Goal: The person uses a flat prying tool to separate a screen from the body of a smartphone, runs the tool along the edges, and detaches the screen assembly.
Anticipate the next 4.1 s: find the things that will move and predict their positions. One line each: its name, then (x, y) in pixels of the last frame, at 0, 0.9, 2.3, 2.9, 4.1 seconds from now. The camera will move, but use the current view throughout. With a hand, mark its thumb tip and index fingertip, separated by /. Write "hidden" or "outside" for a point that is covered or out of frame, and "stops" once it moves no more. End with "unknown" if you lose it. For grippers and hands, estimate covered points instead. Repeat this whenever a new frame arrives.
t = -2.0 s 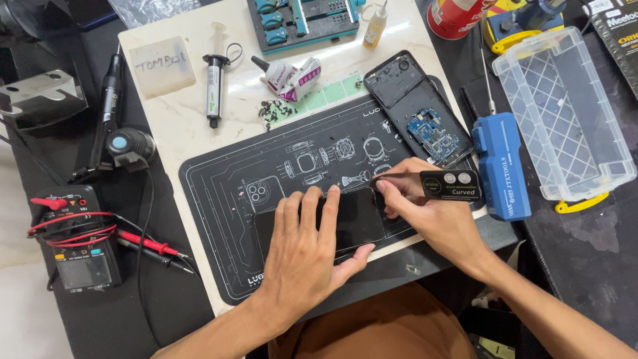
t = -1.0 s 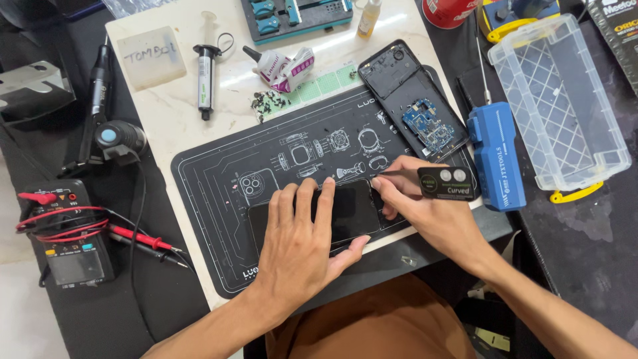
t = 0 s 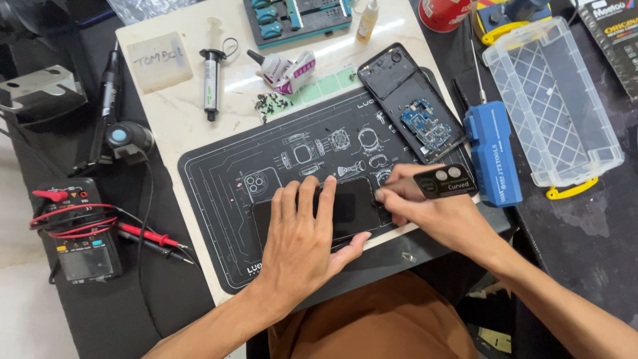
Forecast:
black smartphone with screen: (318, 213) (316, 212) (317, 213) (319, 213) (320, 199)
flat metal prying tool: (427, 184) (420, 164) (420, 184) (427, 204) (407, 152)
left hand: (364, 237)/(326, 181) (362, 235)/(324, 180) (363, 236)/(326, 180) (361, 236)/(326, 179) (344, 218)/(304, 170)
right hand: (381, 197)/(385, 202) (373, 175)/(378, 176) (379, 193)/(380, 184) (384, 212)/(389, 216) (368, 179)/(365, 177)

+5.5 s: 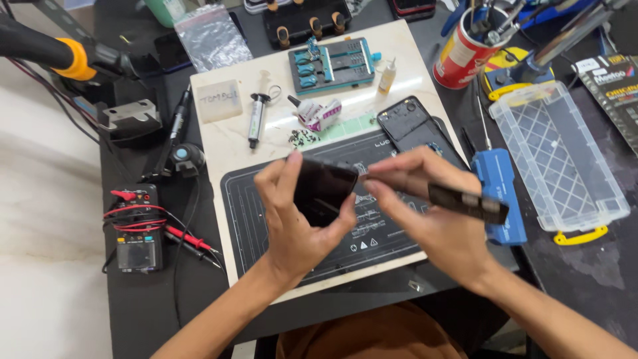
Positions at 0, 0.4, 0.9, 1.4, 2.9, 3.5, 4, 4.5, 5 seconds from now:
black smartphone with screen: (321, 193) (321, 204) (324, 223) (318, 229) (304, 235) (304, 236) (297, 238) (298, 234) (296, 232)
flat metal prying tool: (439, 194) (426, 235) (435, 248) (433, 262) (353, 287) (351, 282) (374, 279) (355, 280) (365, 279)
left hand: (348, 198)/(293, 161) (352, 205)/(303, 185) (358, 221)/(315, 213) (355, 220)/(335, 233) (338, 241)/(305, 241) (342, 243)/(306, 244) (337, 241)/(298, 245) (335, 234)/(300, 244) (337, 231)/(302, 239)
right hand: (374, 191)/(377, 168) (369, 213)/(375, 189) (366, 231)/(364, 206) (368, 245)/(358, 222) (332, 263)/(350, 263) (326, 253)/(345, 256) (331, 255)/(339, 244) (331, 263)/(343, 252) (331, 250)/(342, 243)

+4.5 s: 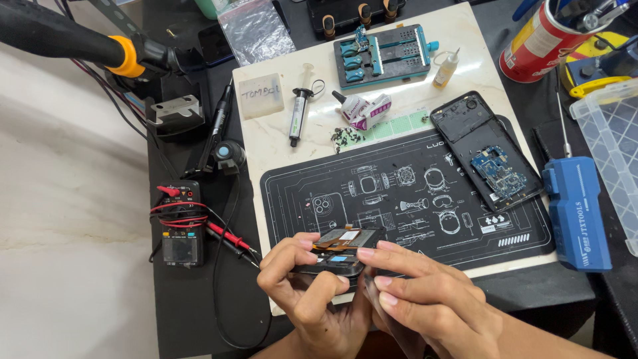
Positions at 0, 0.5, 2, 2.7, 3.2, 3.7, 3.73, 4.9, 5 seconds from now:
black smartphone with screen: (334, 264) (333, 261) (391, 196) (409, 202) (384, 209) (360, 192) (359, 193) (370, 195) (370, 197)
flat metal prying tool: (401, 329) (413, 330) (518, 222) (522, 197) (477, 206) (463, 221) stops
left hand: (376, 265)/(336, 278) (379, 262)/(339, 273) (422, 220)/(375, 145) (438, 224)/(401, 163) (419, 230)/(361, 174) (402, 210)/(325, 152) (401, 211)/(326, 154) (402, 211)/(338, 158) (404, 213)/(340, 159)
right hand: (372, 303)/(388, 295) (371, 287)/(387, 284) (461, 208)/(471, 205) (461, 202)/(461, 188) (444, 214)/(442, 205) (431, 229)/(421, 204) (436, 232)/(424, 200) (443, 234)/(429, 182) (436, 236)/(419, 184)

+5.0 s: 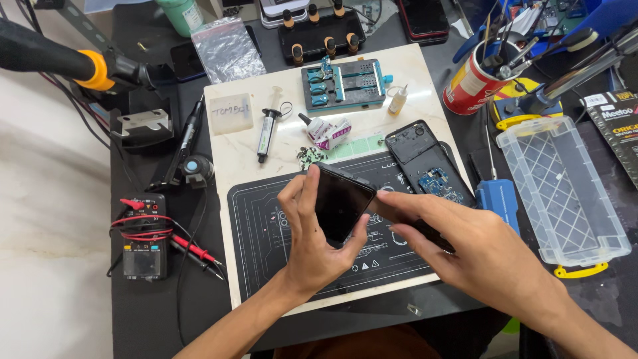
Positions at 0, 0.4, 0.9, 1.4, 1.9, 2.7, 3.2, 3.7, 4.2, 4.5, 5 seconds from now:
black smartphone with screen: (339, 205) (338, 199) (338, 200) (339, 206) (342, 211) (361, 226) (357, 223) (358, 223) (359, 220) (358, 221) (361, 230)
flat metal prying tool: (417, 224) (417, 231) (382, 247) (411, 242) (424, 225) (417, 260) (439, 253) (437, 256) (438, 250) (429, 243) (420, 253)
left hand: (368, 220)/(313, 170) (354, 231)/(342, 176) (342, 217)/(341, 179) (349, 230)/(347, 189) (378, 223)/(360, 192) (377, 242)/(340, 194) (373, 240)/(351, 190) (373, 240)/(344, 188) (372, 239)/(347, 189) (368, 235)/(349, 192) (365, 238)/(341, 201)
right hand: (395, 238)/(381, 194) (393, 231)/(385, 200) (379, 255)/(364, 228) (405, 251)/(390, 221) (422, 237)/(409, 203) (425, 273)/(415, 242) (429, 263)/(424, 224) (422, 259)/(412, 223) (428, 258)/(419, 221) (433, 257)/(429, 223) (418, 261)/(415, 232)

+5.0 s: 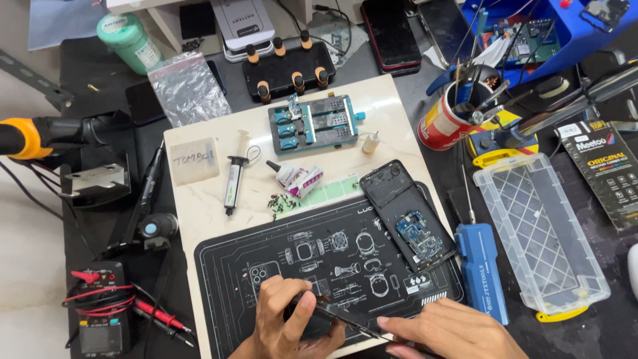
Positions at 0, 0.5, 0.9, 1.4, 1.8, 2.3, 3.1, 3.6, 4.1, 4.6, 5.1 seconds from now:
black smartphone with screen: (332, 313) (326, 310) (334, 315) (330, 304) (312, 288) (307, 290) (314, 312) (314, 314) (316, 314) (320, 281) (322, 284)
flat metal prying tool: (394, 341) (413, 342) (409, 350) (405, 322) (412, 305) (403, 293) (417, 280) (411, 289) (413, 296) (417, 298) (388, 298)
left hand: (339, 313)/(307, 291) (344, 315)/(311, 288) (342, 316)/(314, 298) (342, 314)/(311, 282) (325, 307)/(315, 249) (322, 314)/(323, 250) (328, 333)/(343, 274) (326, 336)/(350, 277) (326, 333)/(351, 281) (334, 296)/(302, 243) (350, 310)/(319, 255)
right hand: (392, 348)/(388, 317) (395, 355)/(394, 324) outside/(394, 336) (398, 335)/(395, 314) (385, 297)/(387, 285) (367, 289)/(373, 285) (392, 292)/(387, 278) (382, 300)/(377, 283) (385, 302)/(378, 289) (392, 308)/(390, 287) (385, 306)/(384, 291)

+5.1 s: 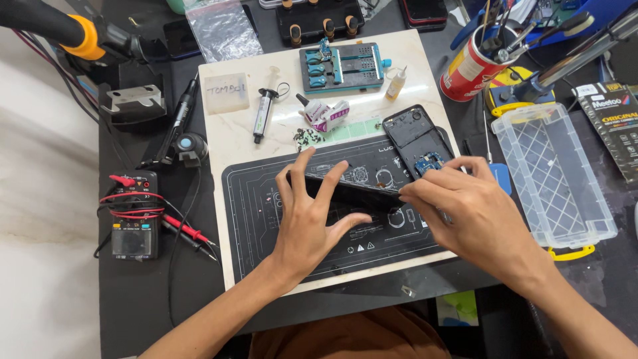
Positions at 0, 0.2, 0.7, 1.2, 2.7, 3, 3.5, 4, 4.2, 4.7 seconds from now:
black smartphone with screen: (345, 195) (344, 196) (343, 196) (343, 195) (352, 195) (355, 194) (346, 196) (309, 169) (306, 162) (297, 187)
flat metal prying tool: (411, 197) hidden hidden hidden (413, 192) (444, 202) (432, 193) (382, 188) (364, 185) (328, 218)
left hand: (369, 222)/(344, 167) (366, 223)/(345, 168) (365, 221)/(345, 170) (366, 221)/(345, 172) (361, 214)/(325, 148) (364, 222)/(355, 162) (354, 213)/(344, 161) (347, 186)/(274, 127) (312, 199)/(276, 129) (294, 205)/(310, 164)
right hand: (407, 204)/(407, 191) (411, 208)/(405, 199) (408, 212)/(398, 203) (401, 208)/(393, 198) (406, 202)/(411, 191) (419, 208)/(422, 197) (408, 194)/(412, 191) (370, 193)/(374, 185) (355, 193)/(350, 178) (327, 231)/(332, 217)

